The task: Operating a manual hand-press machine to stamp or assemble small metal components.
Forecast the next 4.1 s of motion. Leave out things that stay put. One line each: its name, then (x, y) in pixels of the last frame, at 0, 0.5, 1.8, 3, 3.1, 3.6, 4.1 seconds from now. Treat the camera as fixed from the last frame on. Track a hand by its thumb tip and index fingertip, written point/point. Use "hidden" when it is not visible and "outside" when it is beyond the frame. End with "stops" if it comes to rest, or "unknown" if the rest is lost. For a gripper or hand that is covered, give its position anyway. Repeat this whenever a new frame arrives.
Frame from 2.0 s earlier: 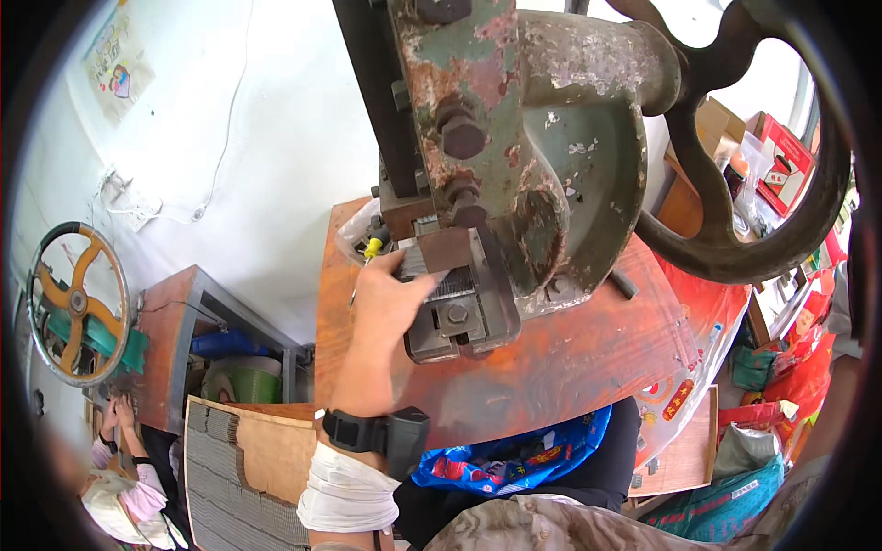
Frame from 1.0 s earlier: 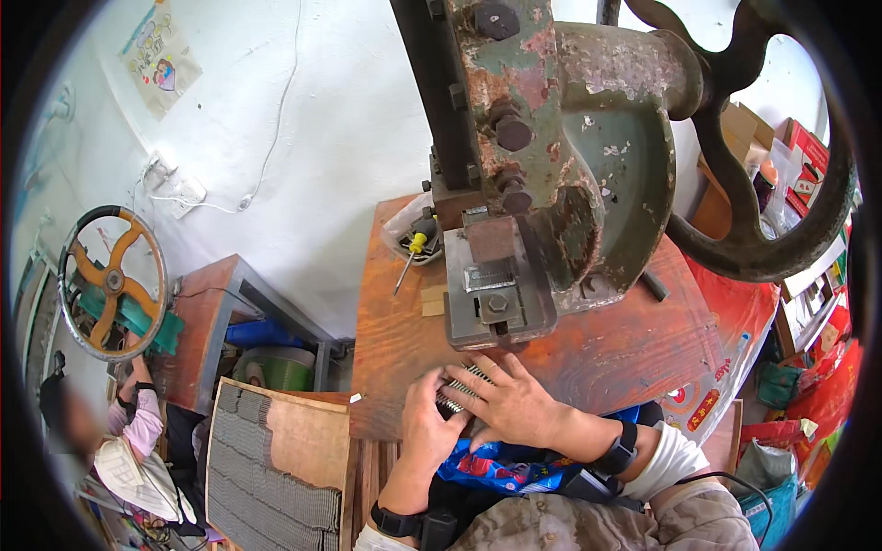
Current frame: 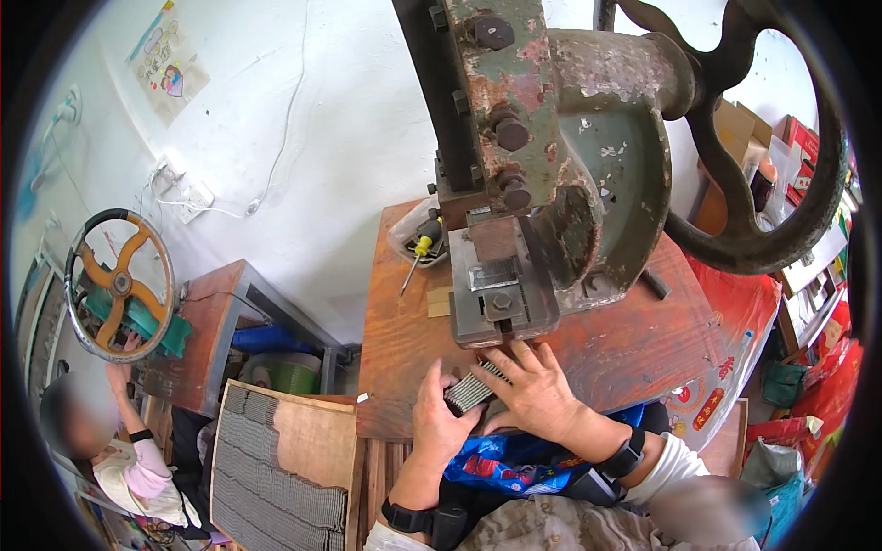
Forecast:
bunch of small gray metal strips: (474, 388) (477, 386) (485, 381) (483, 381) (479, 382) (471, 387) (436, 412)
left hand: (480, 405)/(436, 359) (482, 402)/(446, 362) (488, 399)/(468, 372) (491, 401)/(460, 353) (481, 407)/(441, 354) (474, 404)/(437, 357) (421, 393)/(449, 390)
right hand: (489, 430)/(476, 369) (496, 430)/(488, 371) (492, 431)/(484, 372) (511, 411)/(508, 353) (505, 416)/(501, 356) (487, 443)/(463, 395) (541, 402)/(545, 372)

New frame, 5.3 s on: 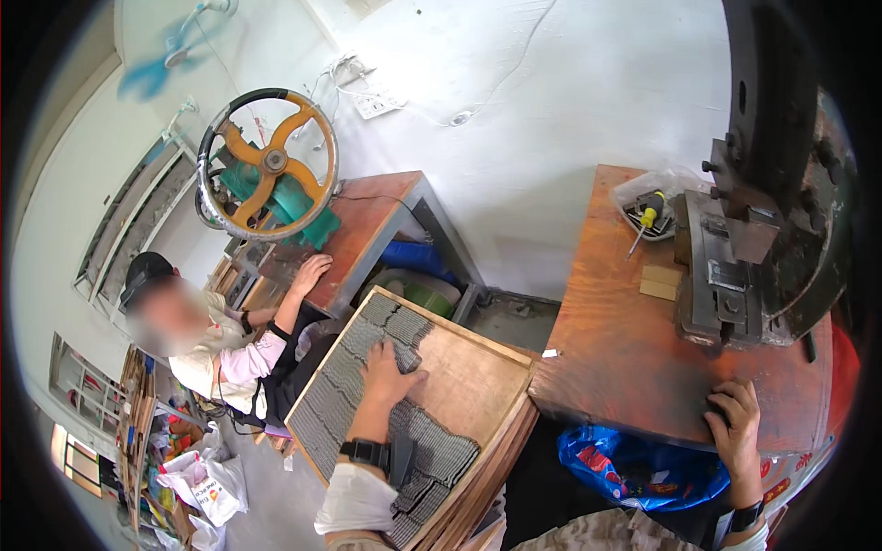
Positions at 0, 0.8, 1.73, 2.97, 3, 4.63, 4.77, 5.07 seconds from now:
bunch of small gray metal strips: (404, 358) (404, 361) (683, 264) (713, 275) (714, 274) (707, 282) stops
left hand: (417, 369)/(392, 347) (418, 381)/(397, 370) (687, 286)/(655, 279) (687, 272)/(698, 244) (688, 270)/(698, 241) (691, 279)/(698, 254) (689, 277)/(696, 251) (691, 271)/(700, 251)
right hand: (708, 418)/(716, 401) (706, 420)/(715, 402) (693, 416)/(701, 403) (719, 294)/(747, 262) (718, 293)/(745, 261) unknown

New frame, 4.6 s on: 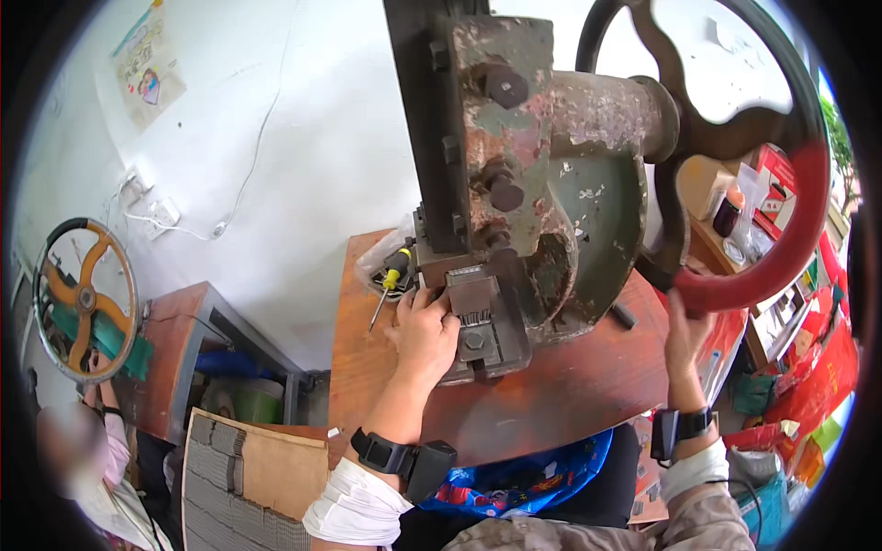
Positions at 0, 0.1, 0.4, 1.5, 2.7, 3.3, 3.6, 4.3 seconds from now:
large dark press handwheel with red grip: (696, 134) (684, 121) (691, 123) (683, 121) (675, 130) stops
bunch of small gray metal strips: (470, 315) (469, 313) (468, 311) (399, 405) (425, 481) hidden hidden hidden
left hand: (450, 319)/(452, 294) (448, 318)/(449, 292) (449, 312)/(454, 289) (397, 421)/(387, 400) (393, 458)/(447, 461) (248, 479)/(223, 467) (243, 479)/(224, 467) (258, 482)/(241, 478)
right hand: (725, 272)/(737, 256) (755, 232)/(762, 223) (799, 163)/(779, 155) (798, 249)/(795, 205) (504, 439)/(502, 400) (529, 444)/(525, 423) (528, 440)/(527, 420) (526, 437)/(522, 421)

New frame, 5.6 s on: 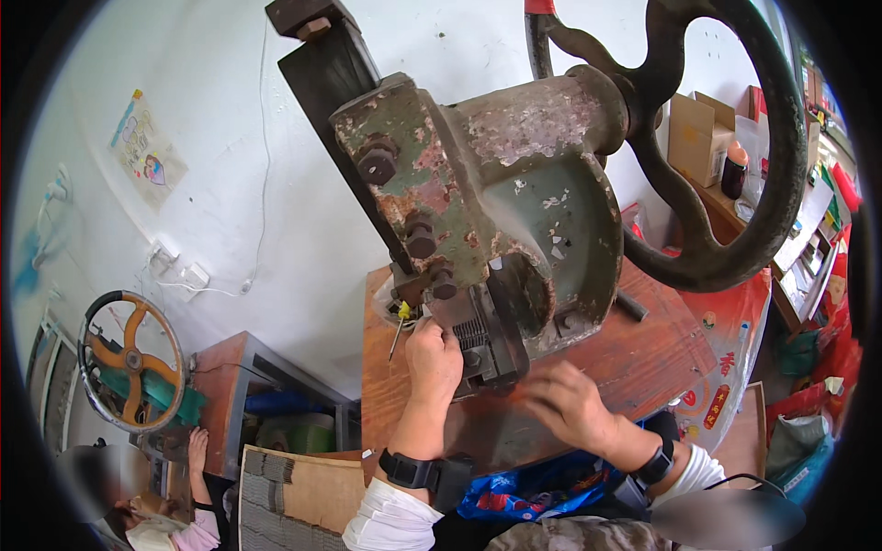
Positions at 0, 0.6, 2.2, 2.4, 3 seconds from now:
large dark press handwheel with red grip: (645, 102) (645, 102) (654, 90) (680, 97) (653, 91)
bunch of small gray metal strips: (466, 333) (472, 329) (480, 328) (490, 330) (437, 318)
left hand: (446, 326)/(446, 321) (452, 330)/(453, 304) (459, 327)/(460, 305) (464, 335)/(465, 313) (462, 326)/(441, 317)
right hand: (526, 412)/(522, 391) (472, 350)/(486, 289) (775, 88)/(742, 42) (742, 231)/(750, 217) outside

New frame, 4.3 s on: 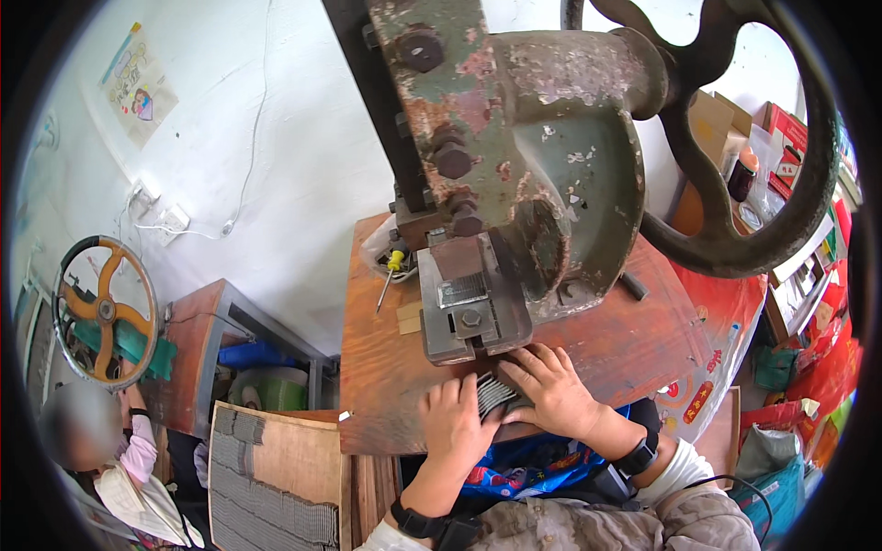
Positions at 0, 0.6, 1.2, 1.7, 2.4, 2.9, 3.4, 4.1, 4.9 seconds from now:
large dark press handwheel with red grip: (685, 74) (685, 74) (685, 74) (685, 74) (685, 74) (685, 74) (685, 74) (685, 74) (705, 74)
bunch of small gray metal strips: (492, 393) (490, 469) hidden hidden hidden hidden hidden hidden hidden
bunch of small gray metal strips: (248, 427) (248, 427) (243, 436) (259, 429) (253, 427) (417, 284) (461, 286) (466, 283) (482, 287)
left hand: (494, 410)/(473, 376) (474, 455)/(498, 464) (250, 434)/(242, 445) (254, 424)/(252, 435) (264, 439)/(259, 447) (424, 304)/(405, 302) (433, 284)/(439, 261) (447, 284)/(447, 257) (468, 292)/(466, 256)
right hand: (508, 416)/(503, 366) (521, 407)/(519, 371) (532, 404)/(528, 381) (535, 400)/(532, 379) (533, 405)/(529, 383) (520, 406)/(517, 387) (524, 398)/(519, 379) (466, 303)/(493, 256) unknown

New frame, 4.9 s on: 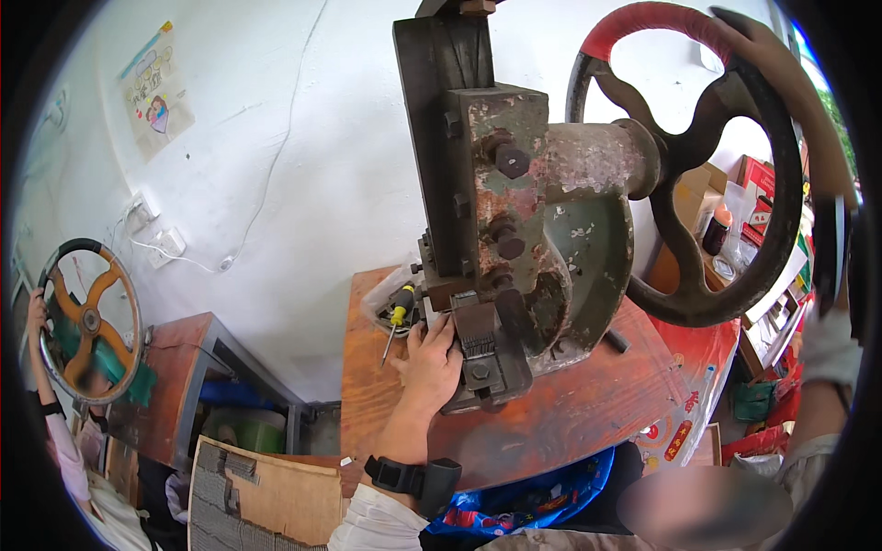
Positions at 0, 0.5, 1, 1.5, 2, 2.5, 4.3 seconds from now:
large dark press handwheel with red grip: (678, 154) (671, 155) (667, 167) (653, 152) (659, 151) (670, 153) (670, 153)
bunch of small gray metal strips: (475, 346) (469, 354) (461, 358) (442, 342) (429, 339) (459, 450) hidden
left hand: (457, 350)/(455, 317) (446, 354)/(443, 327) (441, 362)/(438, 333) (465, 346)/(433, 330) (445, 350)/(424, 332) (453, 471)/(429, 444) (325, 491)/(333, 492)
right hand: (731, 34)/(735, 57) (706, 287)/(721, 274) (661, 275)/(679, 258) (690, 33)/(695, 47) (679, 27)/(689, 43) (660, 361)/(654, 335) (535, 437)/(531, 423)

